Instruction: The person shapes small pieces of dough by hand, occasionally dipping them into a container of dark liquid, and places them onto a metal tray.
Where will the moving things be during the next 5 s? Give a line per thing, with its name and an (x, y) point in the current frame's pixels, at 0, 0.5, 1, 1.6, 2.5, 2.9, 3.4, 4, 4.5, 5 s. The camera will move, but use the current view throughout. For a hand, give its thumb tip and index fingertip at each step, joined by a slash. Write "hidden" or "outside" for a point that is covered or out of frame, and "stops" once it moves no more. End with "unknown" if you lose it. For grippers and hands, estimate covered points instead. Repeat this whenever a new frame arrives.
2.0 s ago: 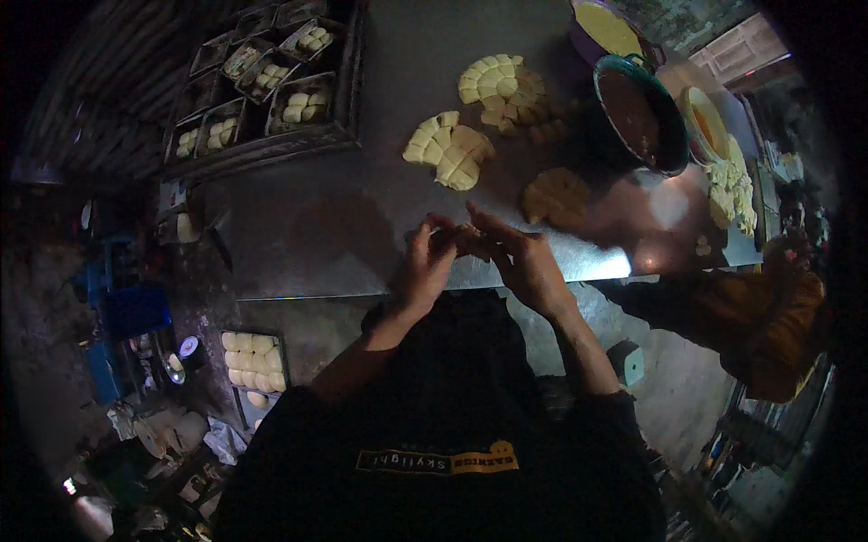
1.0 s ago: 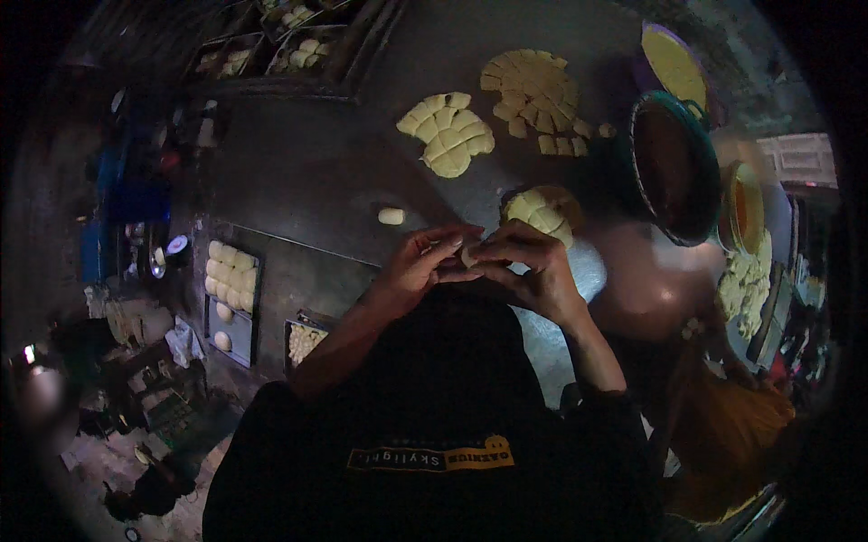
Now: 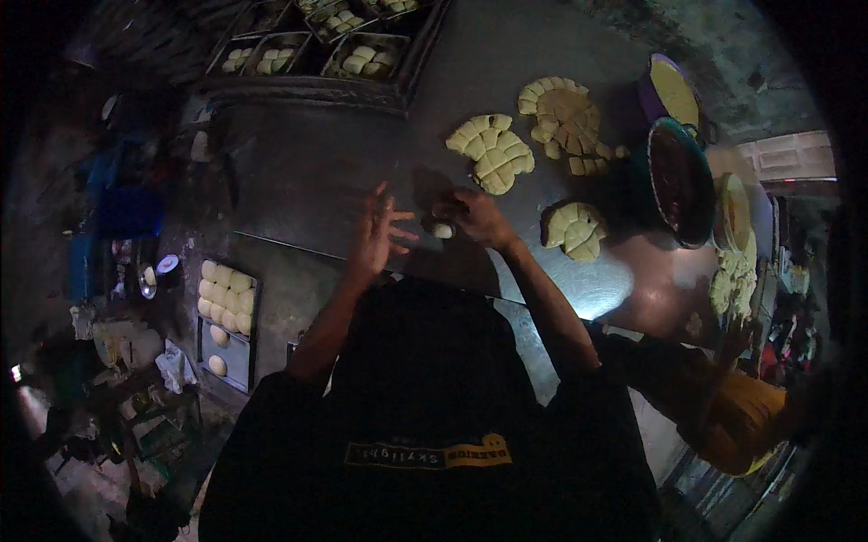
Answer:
small dough piece: hidden hidden (549, 98) (605, 86) (649, 81) (646, 77) (548, 225) (477, 255) (507, 274) (553, 272)
left hand: (383, 202)/(386, 187) (313, 224)/(332, 212) (395, 200)/(410, 187) (604, 282)/(611, 259) (495, 271)/(433, 222) (444, 282)/(399, 249) (509, 228)/(513, 201) (460, 243)/(466, 225) (490, 273)/(499, 260) (522, 268)/(527, 251)
right hand: (445, 217)/(445, 208) (496, 140)/(498, 130) (524, 111)/(530, 92) (577, 268)/(584, 251) (650, 80)/(651, 79) (639, 70)/(640, 76) (559, 189)/(539, 186) (491, 274)/(487, 245) (509, 280)/(511, 261) (540, 284)/(539, 268)

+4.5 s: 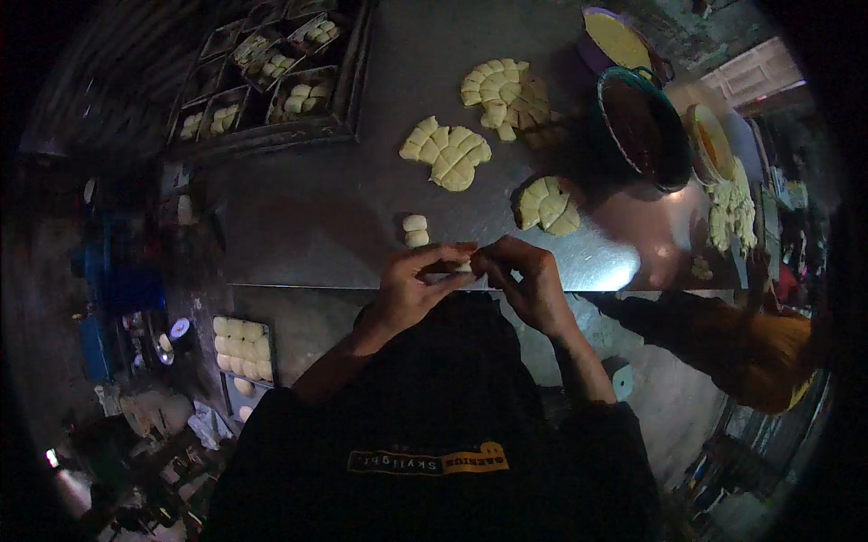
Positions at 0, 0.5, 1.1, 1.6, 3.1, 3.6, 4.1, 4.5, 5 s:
small dough piece: (462, 266) (502, 259) hidden hidden hidden (411, 241) stops
small dough piece: hidden hidden hidden hidden (447, 148) (515, 188) (586, 239) (607, 136) (620, 137)
scored dough slab: (446, 152) (446, 152) (446, 152) (446, 152) (428, 155) (448, 153) stops
left hand: (461, 269)/(467, 254) (494, 256)/(497, 238) (440, 263)/(443, 247) (419, 246)/(425, 203) (414, 194)/(418, 176) (598, 254)/(603, 225) (614, 258)/(602, 196) (519, 249)/(473, 191) (487, 252)/(485, 218)
right hand: (483, 271)/(479, 252) (517, 267)/(510, 252) (478, 293)/(459, 274) (430, 246)/(418, 231) (452, 160)/(442, 125) (574, 248)/(583, 225) (605, 229)/(591, 225) (611, 139)/(605, 124) (615, 131)/(610, 118)

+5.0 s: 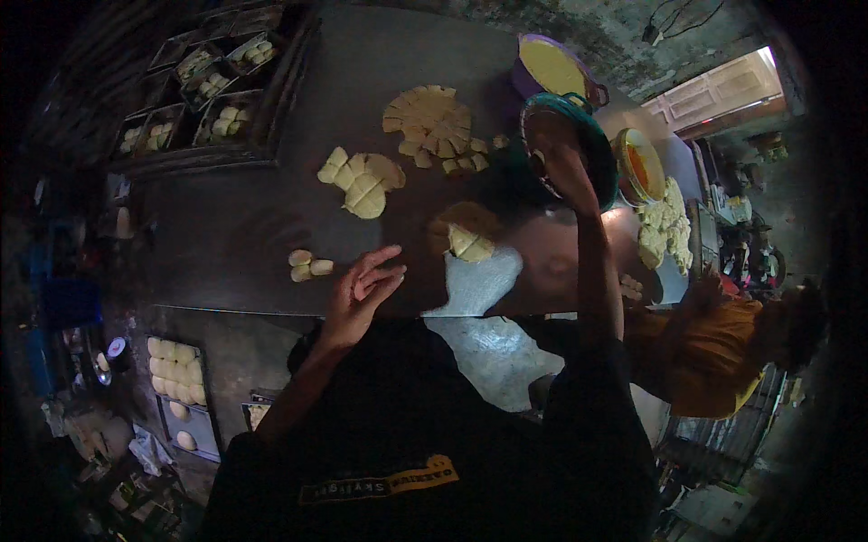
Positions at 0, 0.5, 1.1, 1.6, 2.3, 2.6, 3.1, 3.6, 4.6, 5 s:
small dough piece: (300, 257) (300, 257) (300, 257) (300, 257) (300, 257) (300, 257) (250, 211) (205, 166) hidden hidden
small dough piece: (301, 272) (301, 272) (301, 272) (301, 272) (301, 272) (299, 270) (296, 265) (208, 173) hidden hidden
small dough piece: (537, 160) (344, 239) (378, 285) (408, 280) (369, 308) (325, 283) (280, 232) (240, 181) hidden hidden
left hand: (388, 280)/(388, 246) (327, 262)/(336, 248) (372, 277)/(379, 265) (398, 274)/(406, 268) (375, 311)/(375, 291) (313, 279)/(301, 257) (230, 290)/(239, 276) (190, 307)/(194, 290) (314, 224)/(309, 204) (334, 208)/(324, 186)
right hand: (531, 154)/(528, 141) (354, 251)/(349, 229) (398, 303)/(395, 284) (426, 282)/(418, 262) (391, 325)/(375, 309) (336, 280)/(324, 263) (318, 273)/(306, 254) (221, 158)/(223, 149) (342, 165)/(336, 152) (365, 141)/(363, 124)

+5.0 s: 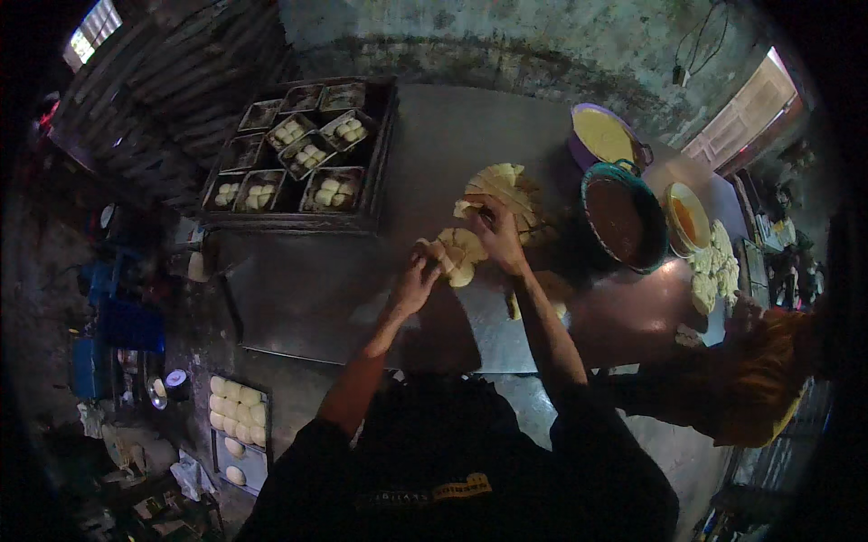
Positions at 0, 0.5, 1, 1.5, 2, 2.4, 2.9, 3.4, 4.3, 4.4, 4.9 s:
small dough piece: (462, 209) (545, 306) (579, 363) (606, 225) (557, 269) (492, 321) (488, 307) (512, 329) (493, 349) (482, 350) (445, 327)
left hand: (436, 274)/(426, 254) (529, 306)/(531, 294) (597, 392)/(604, 354) (555, 322)/(521, 274) (496, 323)/(497, 304) (466, 309)/(476, 299) (477, 313)/(480, 298) (518, 332)/(518, 321) (500, 357)/(501, 338) (478, 346)/(483, 338) (400, 301)/(402, 287)
right hand: (469, 217)/(467, 202) (549, 319)/(555, 300) (579, 361)/(572, 356) (606, 230)/(607, 222) (609, 225)/(611, 232) (513, 297)/(498, 295) (509, 330)/(494, 295) (529, 333)/(526, 320) (503, 354)/(496, 338) (498, 369)/(486, 350) (454, 344)/(450, 320)

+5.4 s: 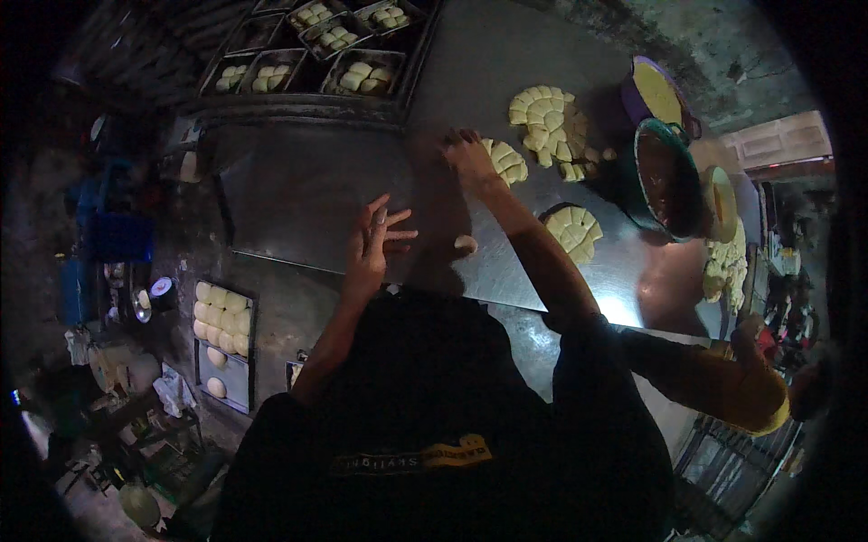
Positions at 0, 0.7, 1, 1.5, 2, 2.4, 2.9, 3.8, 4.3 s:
small dough piece: (449, 144) (611, 226) (628, 168) (640, 104) (632, 77) (654, 92) (497, 219) (520, 262) (545, 257)
left hand: (379, 213)/(386, 196) (602, 252)/(598, 215) (636, 333)/(646, 290) (610, 258)/(546, 166) (424, 314)/(372, 281) (469, 243)/(450, 208) (470, 222)/(478, 206) (514, 266)/(520, 251) (529, 248)/(532, 244)
right hand: (449, 160)/(437, 144) (594, 240)/(611, 219) (612, 301)/(610, 288) (646, 97)/(633, 98) (629, 74)/(629, 74) (652, 79)/(651, 85) (513, 208)/(503, 198) (529, 270)/(527, 251) (554, 268)/(549, 252)

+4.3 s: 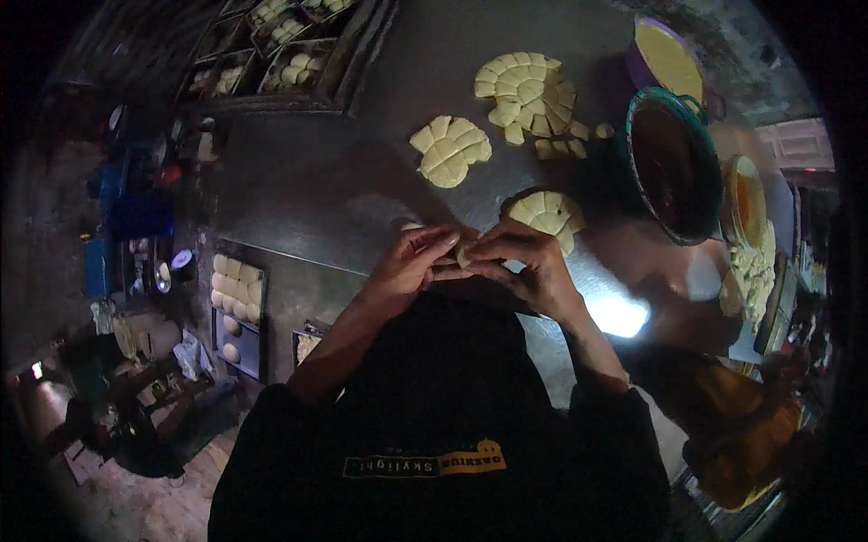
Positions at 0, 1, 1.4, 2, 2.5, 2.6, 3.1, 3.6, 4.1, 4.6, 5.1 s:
small dough piece: (464, 253) (417, 214) (415, 217) (415, 217) (415, 217) (415, 217) (415, 217) (415, 217) (415, 217) (415, 217) hidden
small dough piece: hidden hidden hidden (497, 136) (549, 208) (544, 199) (583, 238) (562, 300) (637, 169) (630, 158) (439, 206)
left hand: (458, 241)/(470, 234) (358, 215)/(367, 193) (326, 230)/(342, 214) (475, 149)/(488, 123) (535, 210)/(538, 187) (540, 207)/(544, 187) (585, 235)/(591, 209) (577, 338)/(609, 261) (491, 266)/(454, 172) (443, 249)/(465, 218) (419, 224)/(429, 209)
right hand: (488, 265)/(475, 247) (423, 216)/(425, 205) (459, 195)/(460, 181) (494, 142)/(510, 131) (545, 224)/(568, 191) (543, 225)/(570, 191) (595, 249)/(613, 223) (587, 306)/(573, 298) (641, 179)/(641, 156) (630, 149)/(630, 140) (447, 226)/(449, 197)

